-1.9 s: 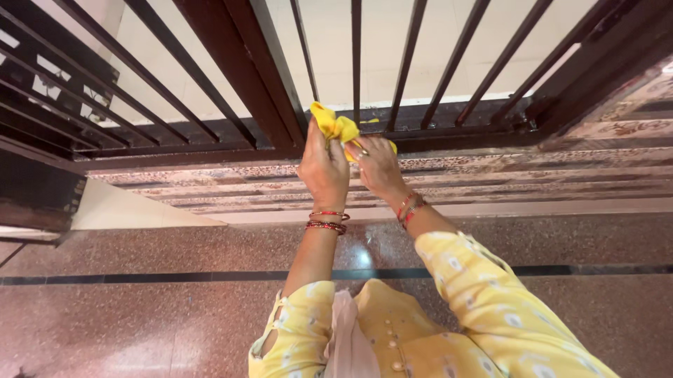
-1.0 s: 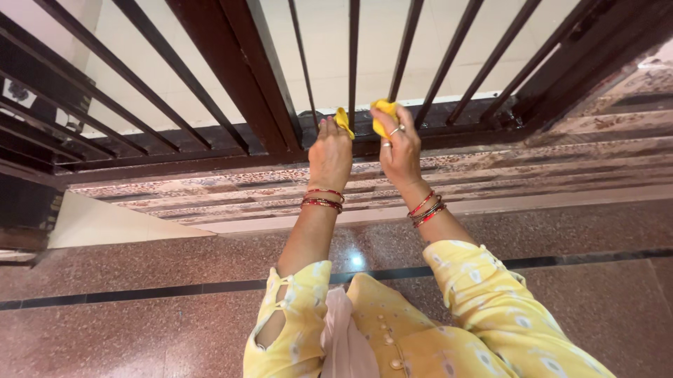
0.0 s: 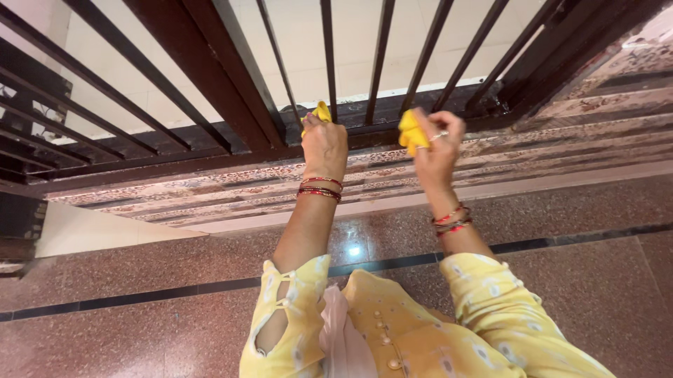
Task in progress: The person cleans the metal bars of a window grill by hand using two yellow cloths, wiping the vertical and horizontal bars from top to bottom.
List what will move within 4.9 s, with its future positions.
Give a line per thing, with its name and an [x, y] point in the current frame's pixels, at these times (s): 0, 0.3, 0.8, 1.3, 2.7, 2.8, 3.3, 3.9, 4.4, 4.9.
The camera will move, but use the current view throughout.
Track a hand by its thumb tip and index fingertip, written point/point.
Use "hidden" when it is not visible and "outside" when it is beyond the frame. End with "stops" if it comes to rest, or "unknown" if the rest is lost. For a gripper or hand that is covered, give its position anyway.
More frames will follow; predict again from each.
yellow cloth: [320, 113] [308, 114] [310, 114] [308, 116] [308, 116] [309, 118] [310, 122] [341, 116] [235, 91] [248, 132]
yellow cloth: [412, 132] [511, 52] [421, 101] [523, 42] [490, 113] [488, 119] [415, 116] [371, 113] [365, 116] [372, 119]
left hand: [330, 132]/[324, 124] [318, 134]/[311, 126] [318, 134]/[311, 124] [315, 136]/[308, 127] [313, 135]/[306, 125] [314, 134]/[306, 124] [314, 139]/[308, 124] [339, 145]/[338, 125] [253, 110]/[237, 93] [259, 140]/[248, 131]
right hand: [417, 129]/[417, 110] [506, 58]/[520, 43] [425, 112]/[419, 93] [509, 62]/[528, 32] [488, 129]/[501, 99] [481, 133]/[496, 104] [385, 148]/[389, 129] [340, 154]/[339, 139] [344, 163]/[337, 118] [344, 166]/[338, 116]

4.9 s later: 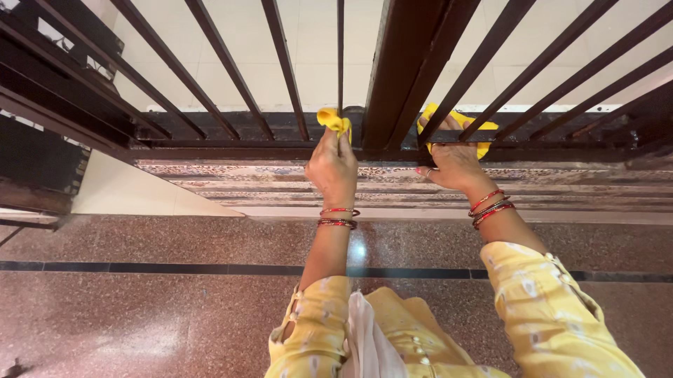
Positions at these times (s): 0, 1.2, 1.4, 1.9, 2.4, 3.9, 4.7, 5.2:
yellow cloth: [334, 123] [262, 87] [292, 100] [298, 119] [221, 96] [150, 113] [23, 124] [91, 86]
yellow cloth: [459, 128] [457, 124] [456, 126] [455, 130] [450, 137] [199, 86] [241, 121] [247, 120]
left hand: [343, 133]/[335, 122] [275, 96]/[281, 91] [294, 98]/[294, 101] [301, 120]/[293, 123] [236, 105]/[230, 99] [163, 123]/[155, 125] [47, 138]/[41, 126] [99, 95]/[94, 99]
right hand: [417, 171]/[422, 118] [416, 171]/[426, 114] [416, 168]/[424, 117] [412, 160]/[422, 124] [408, 168]/[426, 136] [197, 99]/[216, 68] [237, 116]/[241, 109] [244, 119]/[249, 111]

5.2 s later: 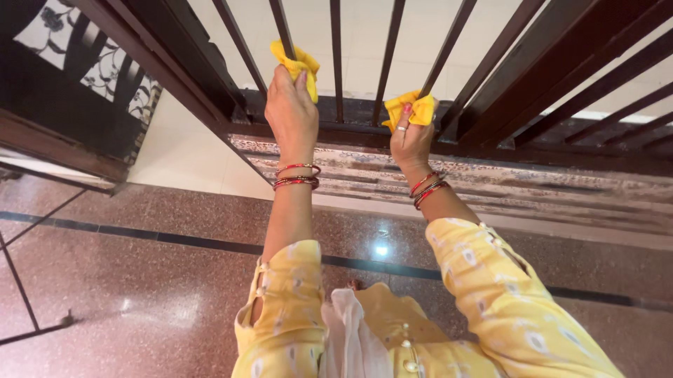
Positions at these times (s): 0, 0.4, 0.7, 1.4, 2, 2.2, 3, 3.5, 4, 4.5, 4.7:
yellow cloth: [298, 66] [302, 71] [307, 70] [287, 115] [188, 49] [207, 66] [207, 125] [200, 58] [262, 89] [187, 117] [128, 85]
yellow cloth: [410, 109] [412, 115] [413, 116] [392, 121] [384, 117] stops
left hand: [303, 75]/[295, 78] [305, 75]/[298, 75] [309, 76]/[302, 74] [290, 122]/[286, 128] [201, 70]/[192, 54] [213, 74]/[208, 61] [165, 96]/[176, 105] [180, 53]/[176, 36] [246, 91]/[235, 82] [170, 123]/[178, 116] [124, 98]/[126, 88]
right hand: [409, 108]/[413, 101] [412, 110]/[415, 100] [414, 113]/[417, 103] [390, 116]/[392, 111] [380, 112]/[381, 109] stops

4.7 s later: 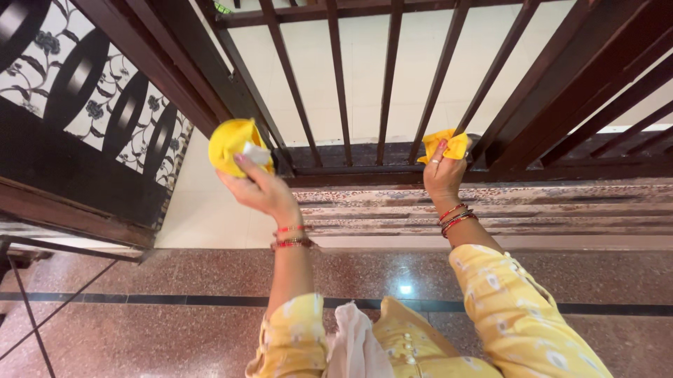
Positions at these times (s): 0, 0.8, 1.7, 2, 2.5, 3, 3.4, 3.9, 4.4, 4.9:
yellow cloth: [239, 147] [277, 123] [307, 145] [322, 154] [329, 158] [353, 145] [345, 163] [330, 163] stops
yellow cloth: [445, 145] [447, 146] [445, 148] [446, 148] [444, 149] [445, 148] [442, 148] [419, 162] [382, 147] [429, 181]
left hand: [238, 159]/[234, 150] [277, 134]/[271, 123] [314, 141]/[304, 136] [318, 148]/[304, 140] [325, 158]/[319, 148] [354, 144]/[343, 134] [349, 166]/[343, 152] [337, 177]/[335, 157] [338, 172]/[338, 157] [338, 174]/[339, 170]
right hand: [443, 142]/[447, 137] [446, 141]/[455, 135] [444, 145]/[450, 138] [446, 143]/[451, 138] [444, 144]/[448, 140] [446, 145]/[450, 139] [443, 148]/[447, 140] [422, 172]/[429, 151] [376, 149]/[376, 138] [442, 179]/[445, 165]

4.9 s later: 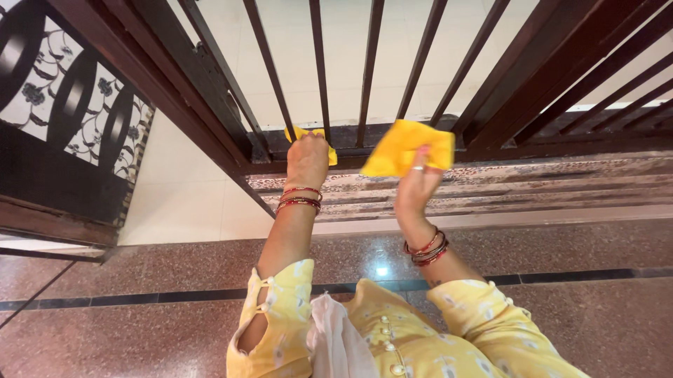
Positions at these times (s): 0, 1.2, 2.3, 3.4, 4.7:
yellow cloth: [410, 149] [473, 95] [494, 98] [363, 142] [447, 152]
left hand: [317, 148]/[317, 143] [314, 143]/[313, 138] [316, 144]/[316, 136] [317, 147]/[317, 136] [320, 147]/[320, 129]
right hand: [424, 146]/[426, 133] [467, 113]/[478, 95] [488, 110]/[508, 90] [336, 178]/[340, 156] [443, 171]/[438, 149]

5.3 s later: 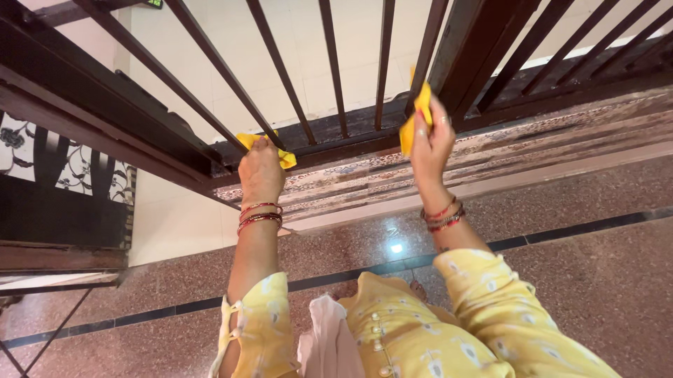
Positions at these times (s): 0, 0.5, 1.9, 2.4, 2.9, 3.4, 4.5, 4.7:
yellow cloth: [267, 148] [266, 148] [272, 146] [270, 146] [270, 147] [268, 148] [275, 116] [286, 138]
yellow cloth: [415, 118] [405, 88] [327, 73] [336, 118] [311, 107] [297, 124] [333, 128] [350, 134]
left hand: [273, 161]/[269, 142] [271, 159]/[269, 143] [278, 153]/[275, 140] [279, 154]/[275, 140] [279, 154]/[275, 142] [278, 157]/[274, 146] [270, 123]/[251, 109] [275, 140]/[266, 127]
right hand: [419, 113]/[426, 88] [409, 102]/[420, 82] [341, 92]/[349, 66] [353, 133]/[354, 111] [311, 130]/[317, 103] [307, 128]/[313, 107] [349, 145]/[331, 122] [364, 151]/[348, 134]

